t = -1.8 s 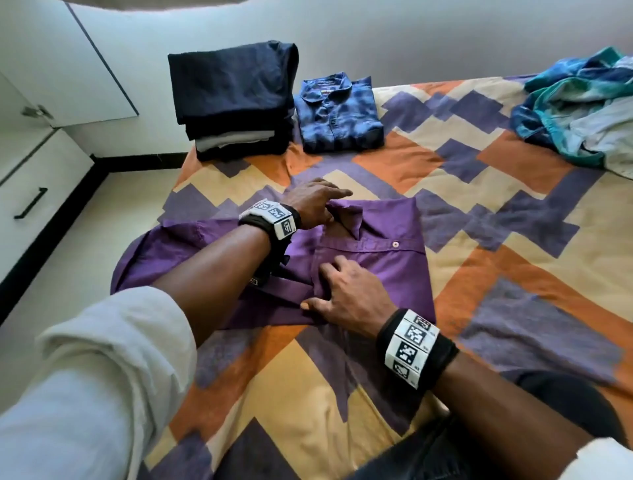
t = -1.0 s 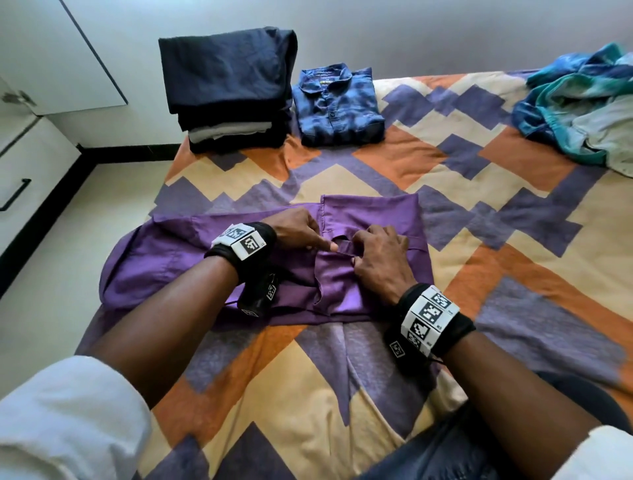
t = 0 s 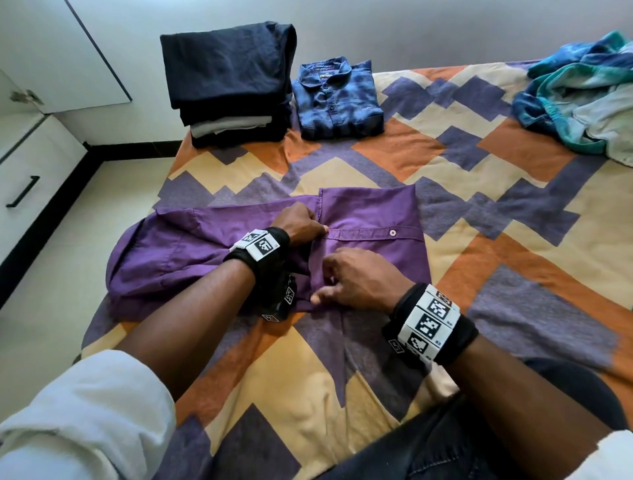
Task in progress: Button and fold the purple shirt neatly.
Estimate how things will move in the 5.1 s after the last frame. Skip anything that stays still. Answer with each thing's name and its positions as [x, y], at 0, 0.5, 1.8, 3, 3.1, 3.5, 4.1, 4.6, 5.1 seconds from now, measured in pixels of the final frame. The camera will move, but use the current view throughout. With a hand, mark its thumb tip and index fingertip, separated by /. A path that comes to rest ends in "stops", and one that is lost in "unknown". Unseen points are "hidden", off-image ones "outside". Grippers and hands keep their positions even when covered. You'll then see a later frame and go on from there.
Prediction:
purple button-up shirt: [287, 255] [290, 255] [297, 254] [267, 264] [263, 266] [275, 250] [256, 251] [260, 249] [254, 257]
left hand: [326, 228]/[311, 234] [324, 229]/[310, 232] [326, 195]/[321, 192] [318, 187]/[315, 183] [314, 187]/[312, 183] [295, 196]/[290, 194] [321, 272]/[313, 237] [334, 291]/[310, 240] [430, 300]/[409, 272]
right hand: [313, 297]/[329, 279] [311, 300]/[329, 308] [296, 294]/[326, 280] [332, 275]/[349, 276] [326, 278]/[342, 279] [297, 298]/[299, 297] [341, 262]/[338, 265] [363, 229]/[373, 208] [401, 201]/[416, 210]

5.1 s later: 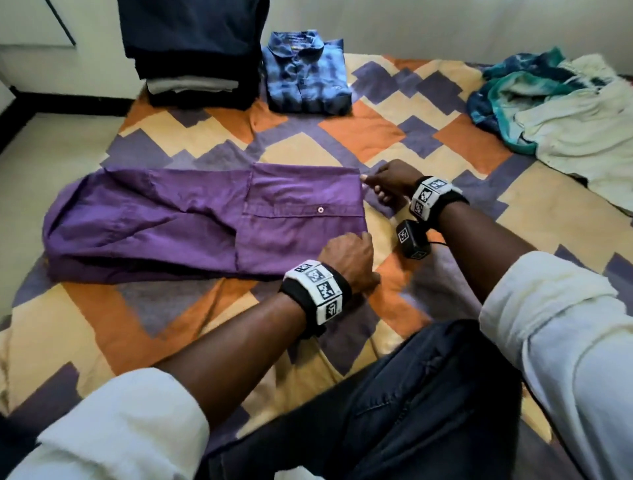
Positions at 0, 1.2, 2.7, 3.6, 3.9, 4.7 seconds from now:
purple button-up shirt: [213, 223] [147, 204] [159, 214] [156, 220] [152, 219] [182, 80]
left hand: [378, 271]/[362, 245] [67, 213]/[95, 196] [148, 231]/[128, 199] [152, 217]/[141, 204] [154, 243]/[136, 203] [136, 168]/[151, 195]
right hand: [360, 180]/[373, 189] [152, 100]/[144, 100] [195, 214]/[238, 194] [186, 216]/[211, 225] [178, 213]/[182, 215] [176, 53]/[170, 41]

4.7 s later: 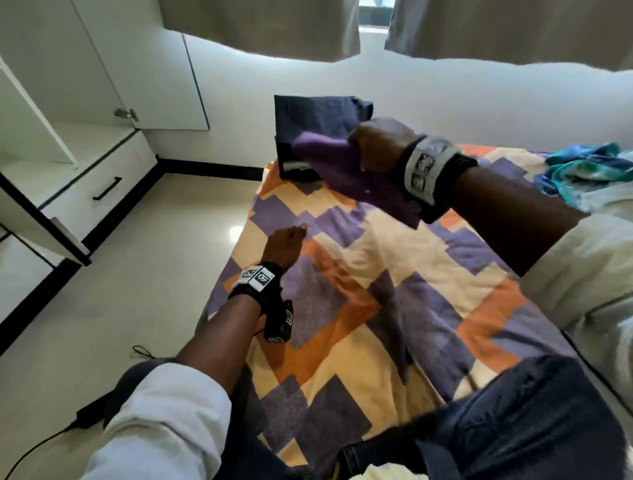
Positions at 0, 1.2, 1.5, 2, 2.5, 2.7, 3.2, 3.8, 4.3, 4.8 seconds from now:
purple button-up shirt: [354, 176] [372, 295] [372, 295] [373, 296] [371, 298] [372, 297] [371, 302] [398, 243] [417, 156] [401, 144]
left hand: [301, 226]/[304, 244] [325, 304]/[314, 308] [321, 304]/[312, 304] [313, 313]/[303, 313] [295, 323]/[292, 324] [307, 271]/[304, 275] [343, 263]/[337, 267] [367, 201]/[363, 197] [390, 124]/[384, 124] [376, 104]/[373, 114]
right hand: [363, 165]/[356, 157] [419, 330]/[429, 345] [417, 334]/[418, 340] [429, 340]/[424, 345] [430, 341]/[441, 335] [435, 298]/[445, 304] [413, 284]/[415, 285] [445, 218]/[444, 212] [450, 128]/[451, 123] [430, 112]/[434, 114]

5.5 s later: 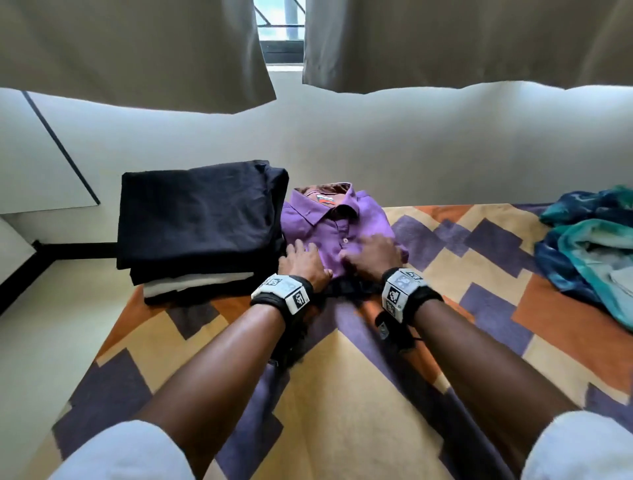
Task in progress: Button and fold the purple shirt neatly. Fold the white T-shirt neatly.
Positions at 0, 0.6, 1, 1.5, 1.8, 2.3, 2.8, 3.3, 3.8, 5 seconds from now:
white printed T-shirt: [621, 277] [621, 277] [621, 277] [621, 277] outside outside outside outside outside outside
left hand: [332, 272]/[314, 251] [309, 288]/[314, 270] [410, 324]/[404, 273] [574, 459]/[571, 384] [569, 468]/[573, 386] outside outside outside outside outside
right hand: [344, 252]/[361, 247] [396, 273]/[413, 260] [452, 327]/[465, 297] outside outside outside outside outside outside unknown

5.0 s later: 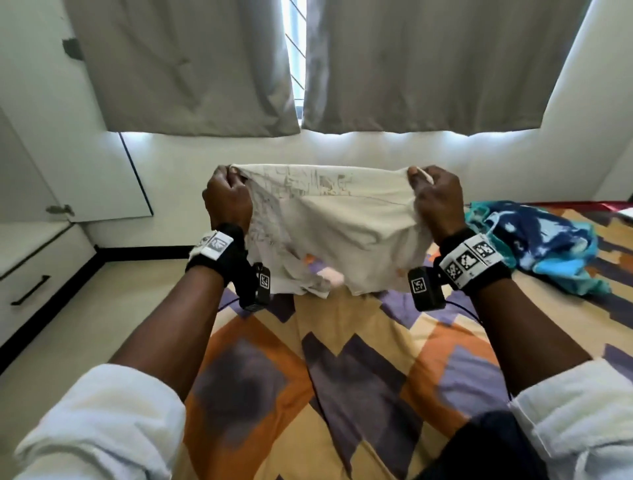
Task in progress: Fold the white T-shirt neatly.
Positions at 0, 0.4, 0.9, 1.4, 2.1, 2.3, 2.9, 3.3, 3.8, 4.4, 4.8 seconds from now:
white printed T-shirt: [336, 223] [331, 306] [313, 295] [335, 297] [326, 298] [323, 302] [302, 309] [295, 305] [327, 263] [330, 212] [321, 194]
left hand: [228, 172]/[235, 182] [289, 277]/[287, 257] [288, 294]/[294, 290] [329, 270]/[325, 275] [311, 255]/[307, 259] [302, 262]/[300, 264] [282, 305]/[281, 285] [272, 295]/[269, 283] [295, 198]/[289, 200] [228, 135]/[235, 126] [200, 51]/[192, 64]
right hand: [414, 167]/[414, 188] [406, 264]/[410, 254] [323, 318]/[325, 311] [406, 279]/[407, 274] [359, 264]/[351, 266] [343, 264]/[346, 264] [318, 299]/[314, 283] [315, 279]/[312, 280] [333, 201]/[338, 199] [404, 117]/[401, 126] [405, 122]/[426, 124]

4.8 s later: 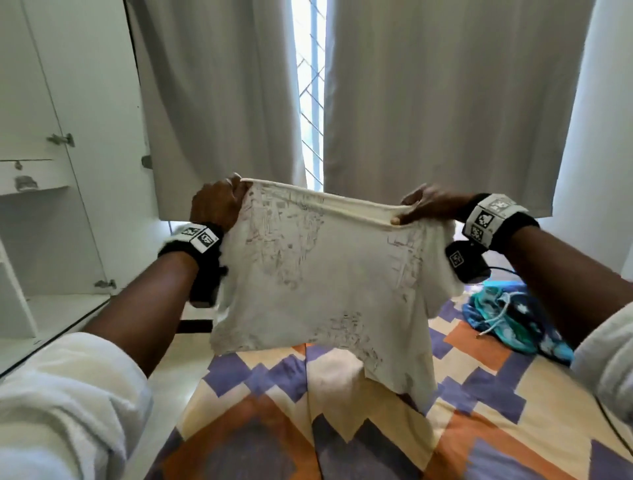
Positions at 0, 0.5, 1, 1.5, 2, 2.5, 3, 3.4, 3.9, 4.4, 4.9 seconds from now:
white printed T-shirt: [328, 277] [324, 300] [331, 296] [331, 261] [323, 378] [316, 437] [314, 445] [319, 427] [319, 424] [323, 422] [303, 443]
left hand: [243, 178]/[236, 185] [237, 225]/[232, 225] [252, 232]/[259, 235] [241, 201]/[238, 189] [218, 438]/[217, 432] outside outside/[261, 476] outside/[329, 467] outside/[327, 470] outside [149, 418]/[139, 429]
right hand: [392, 223]/[409, 224] [430, 217]/[429, 216] [388, 246]/[397, 245] [417, 215]/[411, 205] [439, 419]/[447, 410] outside outside [428, 435]/[440, 429] [406, 437]/[410, 437] outside [432, 460]/[429, 466]

